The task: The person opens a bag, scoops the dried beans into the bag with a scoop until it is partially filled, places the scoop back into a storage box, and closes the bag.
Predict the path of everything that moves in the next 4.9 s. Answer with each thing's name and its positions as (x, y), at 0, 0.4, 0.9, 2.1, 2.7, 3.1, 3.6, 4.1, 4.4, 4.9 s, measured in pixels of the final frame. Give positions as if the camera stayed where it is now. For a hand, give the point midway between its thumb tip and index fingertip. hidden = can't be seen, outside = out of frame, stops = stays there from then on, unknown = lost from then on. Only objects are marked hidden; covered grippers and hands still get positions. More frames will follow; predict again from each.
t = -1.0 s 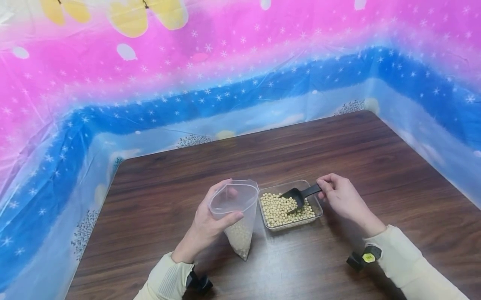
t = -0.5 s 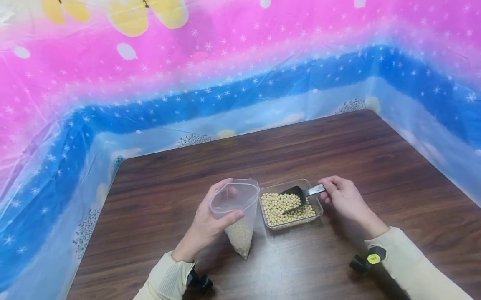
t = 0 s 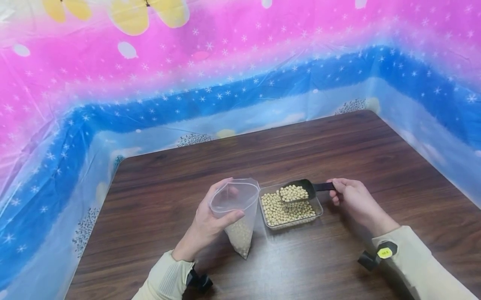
black plastic scoop: (303, 190) (307, 181) (303, 167) (262, 173) (265, 171) (267, 169) (269, 169) (268, 169) (266, 175) (309, 181)
right hand: (321, 180) (324, 172) (324, 160) (294, 159) (297, 158) (301, 156) (303, 155) (301, 157) (298, 162) (315, 159)

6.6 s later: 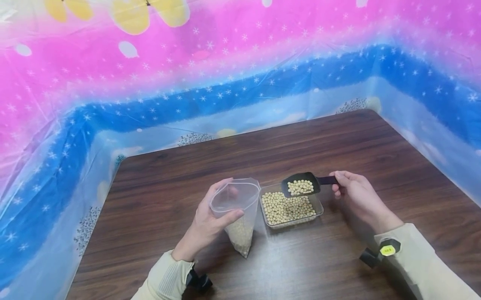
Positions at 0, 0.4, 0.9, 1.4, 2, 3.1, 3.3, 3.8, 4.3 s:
black plastic scoop: (306, 184) (309, 173) (287, 164) (266, 170) (262, 172) (300, 166) (306, 186) (309, 196) (299, 198)
right hand: (322, 174) (328, 163) (316, 156) (299, 159) (294, 160) (316, 149) (306, 167) (303, 178) (309, 182)

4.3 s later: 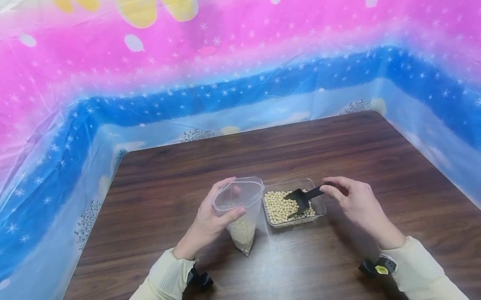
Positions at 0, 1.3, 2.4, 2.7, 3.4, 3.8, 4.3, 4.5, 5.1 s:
black plastic scoop: (302, 198) (310, 181) (286, 165) (271, 165) (264, 171) (266, 171) (269, 169) (270, 169) (277, 176)
right hand: (313, 182) (327, 176) (317, 160) (306, 157) (299, 158) (302, 158) (306, 157) (306, 157) (308, 160)

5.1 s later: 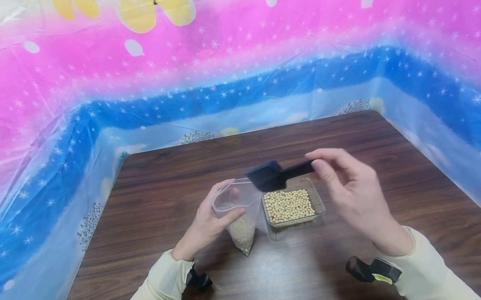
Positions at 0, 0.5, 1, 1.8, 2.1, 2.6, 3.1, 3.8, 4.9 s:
black plastic scoop: (274, 175) (309, 189) (306, 193) (296, 201) (297, 196) (305, 181) (300, 166) (276, 166) (262, 172)
right hand: (304, 159) (307, 170) (312, 172) (309, 185) (314, 183) (319, 174) (319, 164) (305, 157) (293, 157)

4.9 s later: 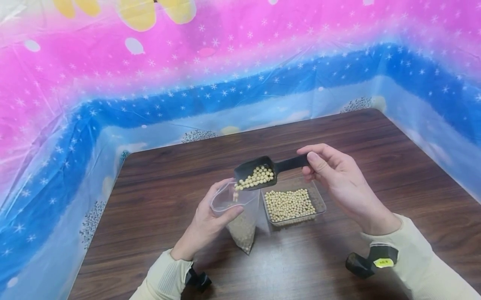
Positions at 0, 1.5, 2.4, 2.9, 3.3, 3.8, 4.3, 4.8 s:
black plastic scoop: (264, 171) (311, 197) (314, 197) (299, 199) (295, 203) (299, 194) (304, 169) (271, 160)
clear plastic zip bag: (240, 213) (239, 211) (245, 201) stops
left hand: (234, 192) (234, 192) (230, 177) (242, 190) stops
right hand: (295, 156) (297, 177) (308, 176) (312, 183) (309, 190) (317, 186) (324, 165) (297, 150)

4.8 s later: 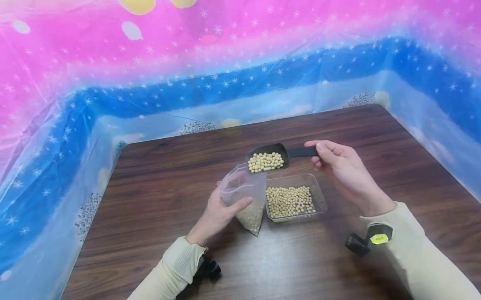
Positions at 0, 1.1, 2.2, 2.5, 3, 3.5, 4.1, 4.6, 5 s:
black plastic scoop: (274, 157) (259, 167) (313, 171) (313, 185) (304, 188) (291, 193) (292, 195) (305, 182) (309, 161)
right hand: (302, 146) (276, 143) (315, 152) (311, 170) (311, 171) (307, 178) (312, 181) (323, 174) (332, 157)

